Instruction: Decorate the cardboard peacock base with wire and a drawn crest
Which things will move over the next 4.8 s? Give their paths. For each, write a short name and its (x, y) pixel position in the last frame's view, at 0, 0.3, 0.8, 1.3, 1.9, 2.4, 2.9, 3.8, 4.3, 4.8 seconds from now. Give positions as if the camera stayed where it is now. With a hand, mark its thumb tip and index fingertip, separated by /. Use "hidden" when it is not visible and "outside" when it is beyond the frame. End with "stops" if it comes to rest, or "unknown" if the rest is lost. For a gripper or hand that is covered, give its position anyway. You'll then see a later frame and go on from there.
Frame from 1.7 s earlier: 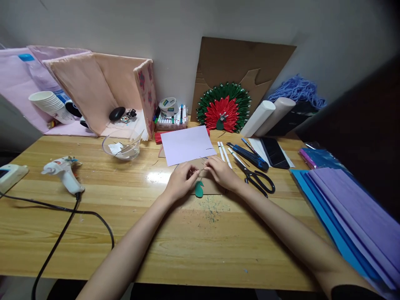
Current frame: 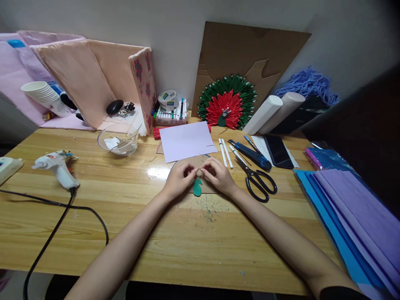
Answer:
short thin wire piece: (199, 168) (199, 168) (199, 169) (200, 167) hidden hidden hidden (205, 158) stops
left hand: (197, 170)/(197, 172) (197, 170)/(196, 172) (197, 170)/(197, 172) (198, 170)/(198, 173) (197, 169)/(196, 174) (198, 171)/(196, 176) (200, 168)/(199, 171) (203, 162)/(204, 163) stops
right hand: (203, 170)/(203, 171) (203, 169)/(203, 171) (203, 170)/(203, 171) (204, 168)/(204, 169) (201, 169)/(198, 170) (200, 171)/(198, 173) (202, 167)/(203, 167) (207, 159)/(207, 161) stops

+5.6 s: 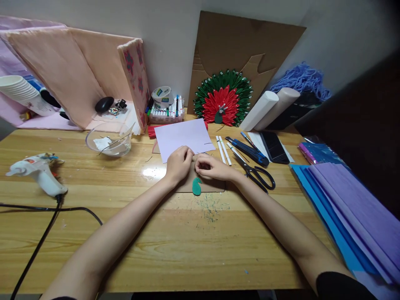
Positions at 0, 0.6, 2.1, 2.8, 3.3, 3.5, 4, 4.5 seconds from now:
short thin wire piece: (194, 155) (195, 155) (195, 154) (196, 155) (196, 157) (187, 160) (160, 171) (129, 183)
left hand: (191, 149)/(194, 156) (192, 150)/(194, 157) (190, 150)/(192, 158) (192, 152)/(194, 158) (195, 156)/(194, 163) (167, 178)/(168, 182) (45, 202)/(32, 200) (63, 190)/(63, 193)
right hand: (199, 170)/(199, 172) (197, 171)/(198, 173) (196, 172)/(198, 174) (198, 172)/(198, 174) (201, 163)/(202, 164) (190, 169)/(192, 170) (143, 166)/(143, 169) (153, 195)/(146, 200)

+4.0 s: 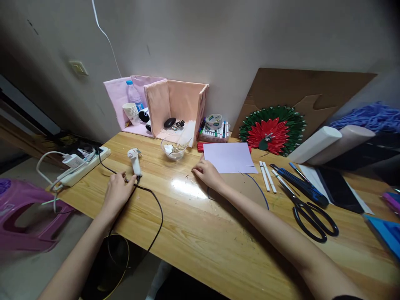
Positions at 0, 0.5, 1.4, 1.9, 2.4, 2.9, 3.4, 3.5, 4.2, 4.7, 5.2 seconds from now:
white hot glue gun: (134, 159) (137, 158) (268, 181) (259, 189) (282, 173) (276, 189) (250, 182) (247, 185) (241, 193) stops
short thin wire piece: (212, 174) (190, 177) (191, 174) (191, 172) (203, 175) (214, 179) (210, 172) stops
left hand: (134, 176)/(126, 173) (145, 171)/(141, 174) (200, 170)/(198, 173) (190, 172)/(187, 176) (204, 172)/(200, 174) (212, 182)/(211, 182) (208, 176)/(207, 173) (206, 174)/(205, 172) (207, 174)/(207, 177) stops
right hand: (193, 170)/(192, 172) (205, 192)/(199, 193) (256, 194)/(247, 188) (249, 205)/(243, 195) (272, 188)/(266, 198) (275, 200)/(274, 210) (249, 195)/(240, 203) (245, 198)/(235, 198) (238, 206)/(229, 202) (238, 207)/(230, 205) (238, 208)/(230, 206)

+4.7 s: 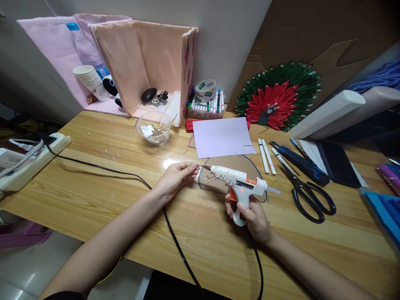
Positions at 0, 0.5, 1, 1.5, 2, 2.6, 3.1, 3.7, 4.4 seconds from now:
white hot glue gun: (241, 187) (241, 186) (241, 186) (207, 166) (106, 144) (106, 141) stops
short thin wire piece: (200, 166) (200, 165) (200, 165) (136, 153) (33, 174) (186, 167) (245, 176) (242, 175) (241, 175)
left hand: (200, 164)/(199, 168) (199, 164)/(198, 168) (200, 165)/(198, 168) (140, 152)/(140, 157) (42, 171)/(42, 174) (186, 162)/(184, 166) (244, 175)/(242, 175) (241, 175)/(237, 176) (239, 175)/(236, 176)
right hand: (237, 203)/(226, 198) (237, 203)/(226, 200) (236, 203)/(226, 199) (201, 184)/(195, 184) (101, 157)/(113, 154) (212, 225)/(205, 225) (256, 223)/(245, 220) (257, 226)/(247, 223) (257, 226)/(246, 224)

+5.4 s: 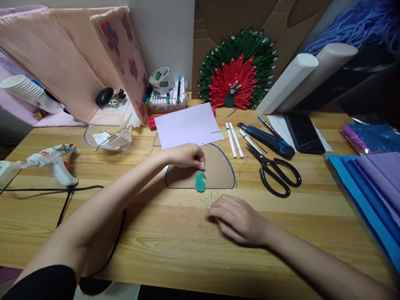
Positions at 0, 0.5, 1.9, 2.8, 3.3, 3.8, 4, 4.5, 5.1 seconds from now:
left hand: (204, 169)/(203, 170) (204, 169)/(203, 170) (204, 168)/(201, 168) (86, 158)/(93, 174) (181, 180)/(185, 169) (189, 186)/(195, 173) (189, 186)/(195, 173) (190, 183)/(196, 165) (196, 203)/(195, 178)
right hand: (219, 219)/(208, 218) (219, 218)/(208, 218) (218, 219)/(209, 219) (216, 183)/(208, 173) (213, 180)/(200, 170) (213, 179)/(203, 172) (212, 179)/(202, 173) (216, 176)/(204, 169) (216, 175)/(205, 170)

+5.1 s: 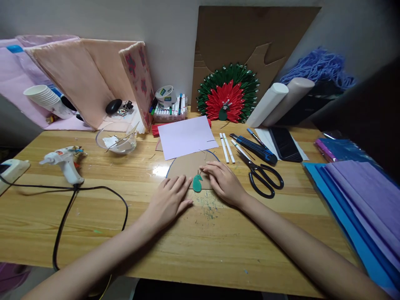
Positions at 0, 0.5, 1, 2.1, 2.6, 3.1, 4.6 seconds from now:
left hand: (193, 200)/(193, 179) (194, 197)/(179, 172) (197, 181)/(203, 168) (169, 163)/(170, 156) (192, 177)/(190, 178) (196, 173)/(194, 175) (191, 173)/(194, 172)
right hand: (211, 177)/(202, 171) (211, 176)/(203, 170) (207, 187)/(199, 167) (218, 165)/(211, 153) (211, 175)/(203, 167) (210, 177)/(202, 171) (214, 174)/(205, 170)

